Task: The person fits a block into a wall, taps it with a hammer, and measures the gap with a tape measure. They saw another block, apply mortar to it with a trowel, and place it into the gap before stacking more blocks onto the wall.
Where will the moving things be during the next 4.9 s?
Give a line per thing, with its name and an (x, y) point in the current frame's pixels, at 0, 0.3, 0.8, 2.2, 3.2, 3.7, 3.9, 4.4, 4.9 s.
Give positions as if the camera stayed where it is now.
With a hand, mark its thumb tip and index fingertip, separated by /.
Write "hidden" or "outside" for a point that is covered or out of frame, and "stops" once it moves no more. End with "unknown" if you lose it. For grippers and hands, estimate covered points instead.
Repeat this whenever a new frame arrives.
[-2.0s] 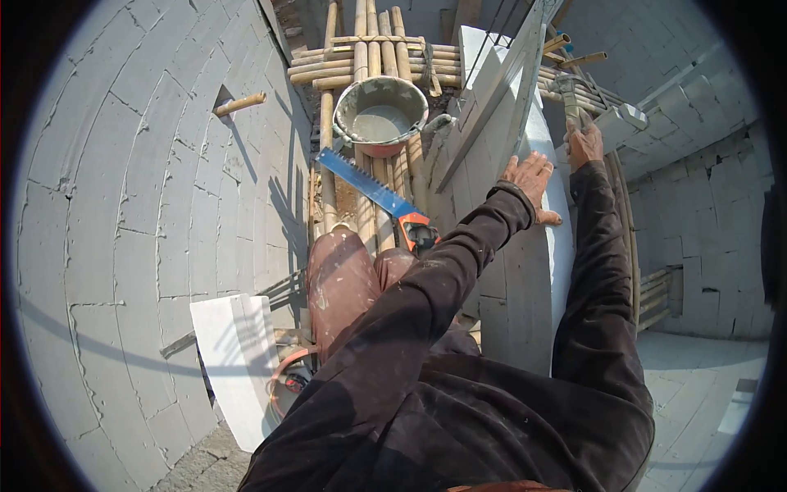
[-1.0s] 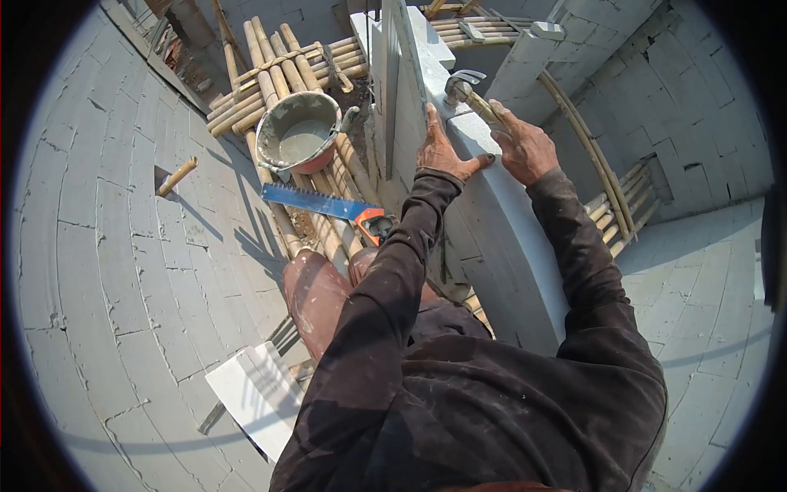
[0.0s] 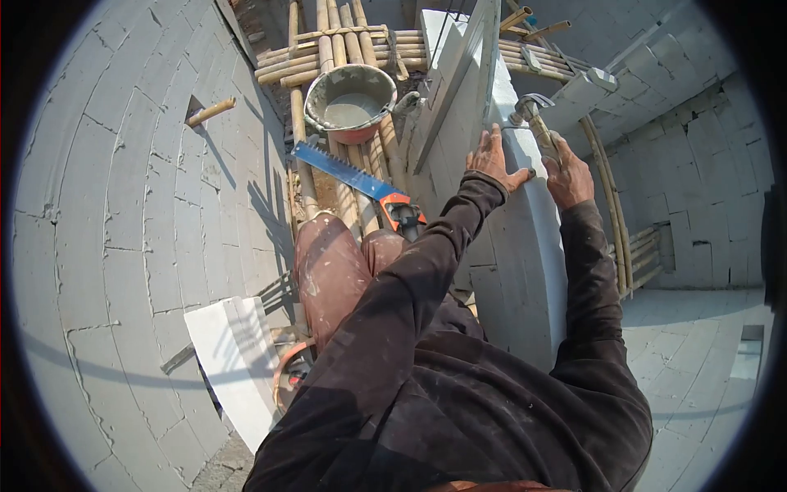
claw hammer with wooden handle: (541, 130) (532, 168) (387, 262) (372, 281) (377, 277) (397, 266) (398, 262) (465, 206) (593, 127)
left hand: (528, 174)/(487, 124) (464, 226)/(453, 204) (254, 370)/(250, 372) (332, 359)/(320, 361) (334, 375)/(334, 372) (335, 372)/(333, 373) (332, 368)/(330, 368) (271, 345)/(269, 343) (517, 97)/(509, 100)
right hand: (547, 158)/(554, 133) (535, 196)/(536, 171) (396, 281)/(394, 261) (388, 303)/(382, 282) (391, 300)/(387, 278) (413, 290)/(410, 268) (416, 289)/(412, 268) (481, 253)/(472, 214) (602, 172)/(602, 138)

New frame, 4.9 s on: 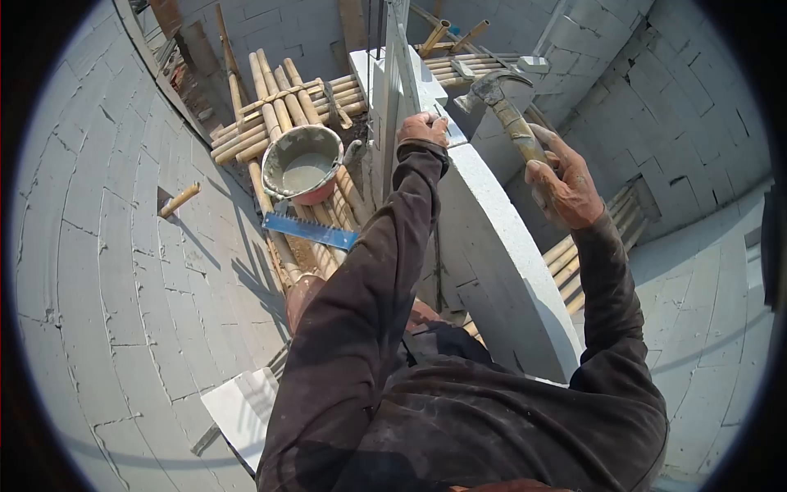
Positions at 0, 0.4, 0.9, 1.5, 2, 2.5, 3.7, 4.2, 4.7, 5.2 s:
claw hammer with wooden handle: (514, 123) (492, 99) (467, 68) (464, 94) (470, 96) (467, 75) (477, 95) (490, 98) (481, 138) (365, 257)
left hand: (443, 118)/(438, 123) (446, 116)/(438, 115) (446, 121)/(438, 118) (481, 171)/(432, 142) (482, 174)/(437, 148) (479, 174)/(436, 144) (482, 173)/(437, 146) (480, 173)/(436, 145) (481, 174)/(435, 146) (366, 257)/(378, 250)
right hand: (534, 163)/(527, 129) (513, 128)/(510, 101) (489, 90)/(482, 68) (485, 96)/(474, 72) (488, 103)/(477, 80) (490, 90)/(485, 69) (505, 119)/(495, 93) (506, 136)/(503, 103) (505, 165)/(498, 135) (388, 285)/(380, 261)

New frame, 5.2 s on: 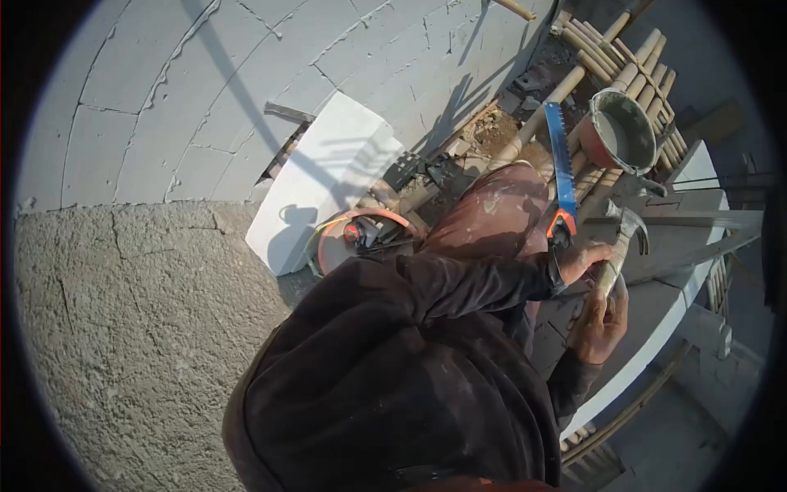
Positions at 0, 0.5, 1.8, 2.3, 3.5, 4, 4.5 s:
claw hammer with wooden handle: (616, 256) (480, 208) hidden hidden hidden hidden hidden
red and black tape measure: (357, 231) (357, 231) hidden hidden (365, 240) (488, 247) (484, 277)
left hand: (608, 252)/(611, 260) (484, 207)/(485, 199) (368, 227)/(353, 215) (386, 219)/(374, 204) (351, 211)/(375, 216) (492, 253)/(504, 223) (500, 299)/(501, 264)
right hand: (599, 288)/(611, 270) (482, 255)/(496, 222) (569, 270)/(582, 249) (642, 377)/(665, 379) (623, 367)/(644, 373) (626, 367)/(646, 372) (627, 371)/(636, 380)

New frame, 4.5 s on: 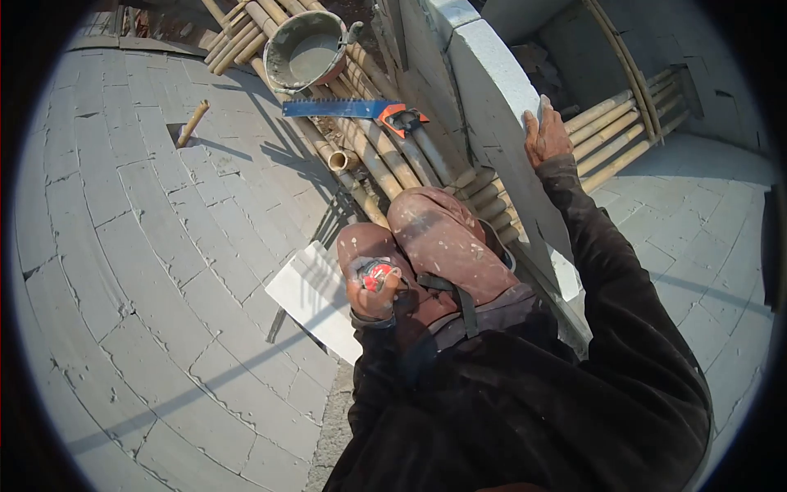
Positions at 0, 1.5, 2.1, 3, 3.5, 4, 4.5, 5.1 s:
red and black tape measure: (378, 277) (439, 266) (460, 281) (588, 228) (610, 139) (658, 234) (652, 211) (623, 203)
left hand: (395, 269)/(374, 259) (409, 280)/(395, 272) (391, 264)/(397, 269) (478, 292)/(466, 246) (491, 221)/(469, 126) (502, 228)/(496, 206) (524, 170)/(510, 169) (562, 182)/(549, 170)
right hand: (528, 113)/(547, 97) (539, 121)/(553, 112) (552, 149)/(560, 150) (543, 151)/(556, 149) (488, 165)/(478, 166) (580, 253)/(570, 237) (588, 300)/(580, 292) (579, 290)/(572, 286)

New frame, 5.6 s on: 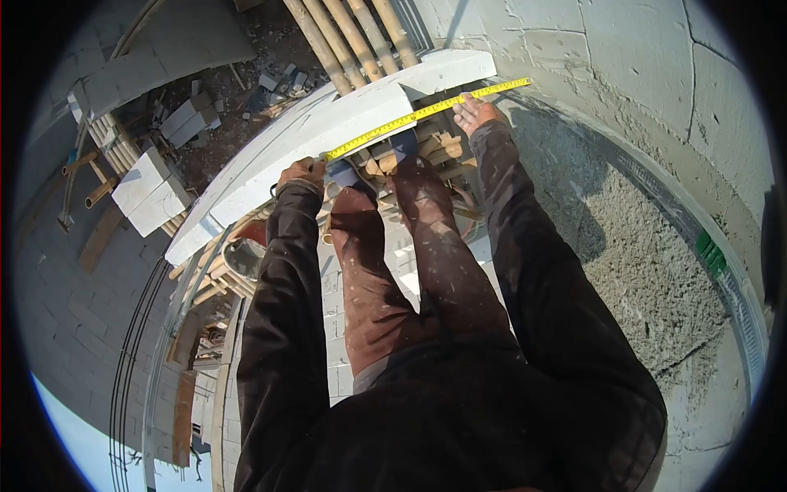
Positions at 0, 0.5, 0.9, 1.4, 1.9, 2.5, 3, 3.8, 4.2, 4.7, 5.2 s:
red and black tape measure: (314, 167) (317, 164) (320, 159) (318, 161) (316, 162) (315, 159) (314, 160) (332, 247) (345, 333) (392, 323) (466, 245)
left hand: (324, 159)/(316, 167) (327, 156)/(319, 164) (329, 150)/(321, 156) (329, 152)/(322, 162) (330, 150)/(320, 167) (332, 145)/(318, 163) (329, 143)/(317, 163) (355, 217)/(350, 227) (363, 289)/(357, 300) (427, 291)/(418, 280) (494, 238)/(489, 231)
right hand: (469, 91)/(464, 92) (468, 90)/(464, 92) (471, 90)/(462, 90) (466, 169)/(466, 166) (458, 256)/(454, 253) (443, 278)/(439, 272) (427, 283)/(423, 277) (406, 289)/(403, 284) (408, 285)/(403, 278) (468, 296)/(446, 280) (457, 260)/(454, 257)

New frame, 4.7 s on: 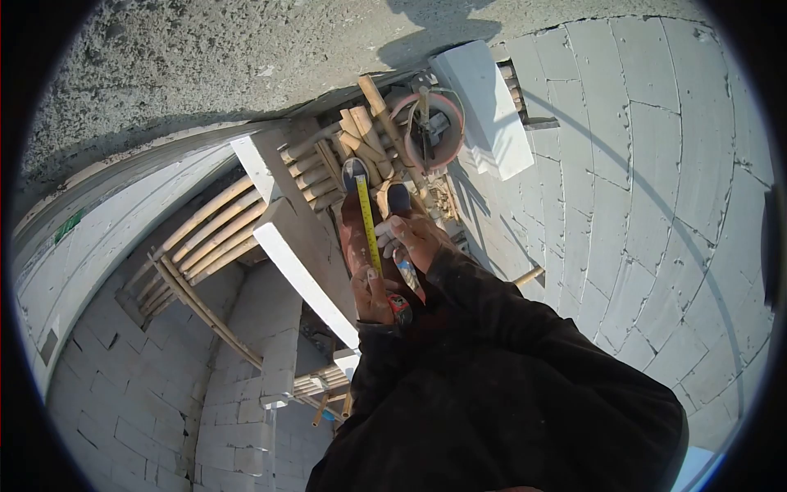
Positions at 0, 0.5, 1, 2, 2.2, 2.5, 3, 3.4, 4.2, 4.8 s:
red and black tape measure: (397, 307) (362, 188) (347, 67) (338, 46) (334, 43) (311, 30) hidden hidden hidden (341, 50)
orange tool bucket with green-wrapped handle: (428, 129) (428, 129) (426, 126) (485, 151) (503, 157) (518, 181) (504, 250) (492, 289) (475, 288) (496, 275)
left hand: (371, 266)/(376, 260) (360, 148)/(359, 148) (366, 49)/(322, 35) (361, 32)/(316, 22) (356, 33)/(315, 21) (342, 24)/(290, 16) (337, 16)/(295, 3) outside (328, 12)/outside (372, 36)/(317, 25)
right hand: (395, 214)/(378, 232) (428, 159)/(433, 155) (453, 115)/(468, 107) (525, 125)/(528, 125) (560, 128)/(561, 125) (580, 185)/(579, 182) (550, 278)/(547, 279) (506, 324)/(507, 328) (489, 312)/(482, 318) (511, 163)/(520, 162)

